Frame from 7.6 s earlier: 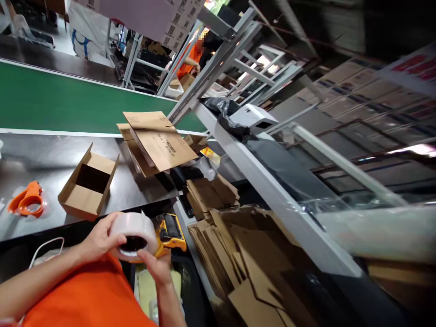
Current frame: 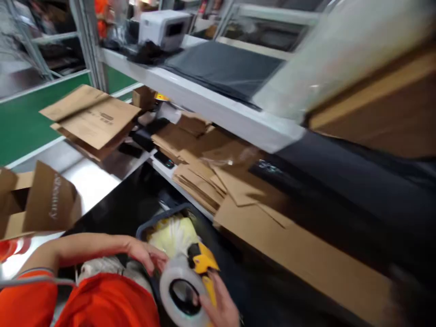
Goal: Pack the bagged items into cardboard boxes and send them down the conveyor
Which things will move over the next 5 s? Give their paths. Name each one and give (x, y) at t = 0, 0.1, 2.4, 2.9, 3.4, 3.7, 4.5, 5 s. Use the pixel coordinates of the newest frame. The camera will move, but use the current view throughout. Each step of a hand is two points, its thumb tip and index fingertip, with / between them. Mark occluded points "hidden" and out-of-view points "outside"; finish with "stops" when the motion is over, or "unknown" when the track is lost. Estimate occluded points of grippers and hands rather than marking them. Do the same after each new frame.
yellow tape dispenser with clear tape roll: (189, 286) (169, 269) outside (3, 208) (59, 191) (47, 190) outside (38, 196)
small brown cardboard box: (35, 200) (35, 200) (35, 200) (35, 200) (35, 200) (27, 207) (5, 218) (6, 230)
left hand: (156, 286)/(170, 275) (138, 292)/(158, 268) outside unknown

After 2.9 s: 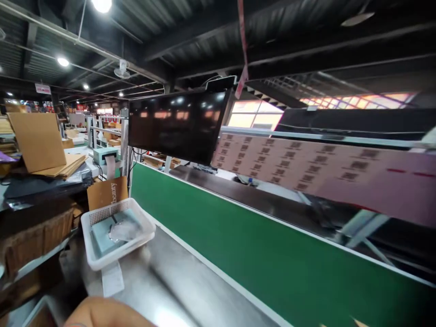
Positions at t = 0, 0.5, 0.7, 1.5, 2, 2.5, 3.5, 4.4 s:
yellow tape dispenser with clear tape roll: outside hidden outside (211, 306) outside outside outside outside

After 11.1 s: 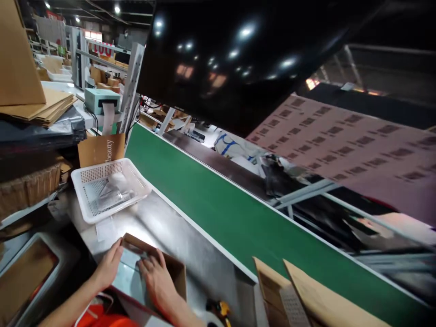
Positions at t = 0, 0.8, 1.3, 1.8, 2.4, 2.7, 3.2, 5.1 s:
small brown cardboard box: (150, 277) (146, 265) stops
pair of light blue product boxes: (133, 275) hidden hidden hidden (147, 260) stops
slim white product box: hidden (118, 170) (126, 177) (153, 183) (198, 248) (194, 261) (204, 277) (178, 274)
clear bubble wrap bag: (116, 192) (123, 182) (130, 179) (137, 176) (175, 207) (187, 233) (179, 254) (170, 267)
left hand: (122, 246)/(124, 240) (128, 181)/(130, 180) unknown
right hand: (142, 274)/(135, 265) (146, 205)/(145, 209) (127, 194)/(127, 193) (151, 184)/(147, 183) (202, 249)/(185, 224) (194, 263)/(185, 238) (206, 276)/(193, 253) (175, 284)/(168, 252)

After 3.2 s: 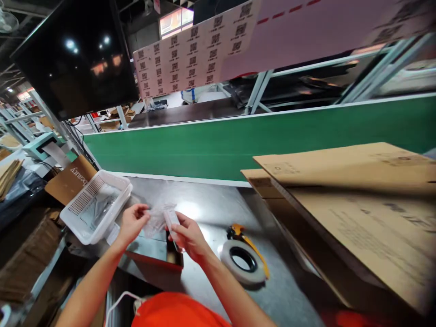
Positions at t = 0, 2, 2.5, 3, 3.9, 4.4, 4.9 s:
small brown cardboard box: (153, 254) (153, 254) (153, 254) (153, 254) (153, 254) (153, 254) (147, 235)
slim white product box: (173, 225) (160, 237) (163, 233) (153, 226) (168, 235) hidden hidden
clear bubble wrap bag: (156, 221) (156, 236) (158, 231) (151, 222) (168, 235) hidden hidden
left hand: (152, 214)/(149, 209) (155, 221)/(149, 212) (136, 219)/(145, 220) (136, 212)/(140, 214) (116, 213)/(117, 210) (107, 217)/(103, 205) (102, 196)/(99, 198)
right hand: (168, 223)/(163, 212) (151, 246)/(149, 226) (154, 242)/(150, 242) (159, 222)/(159, 213) (171, 234)/(168, 232) (173, 239)/(170, 235) (162, 228)/(161, 218)

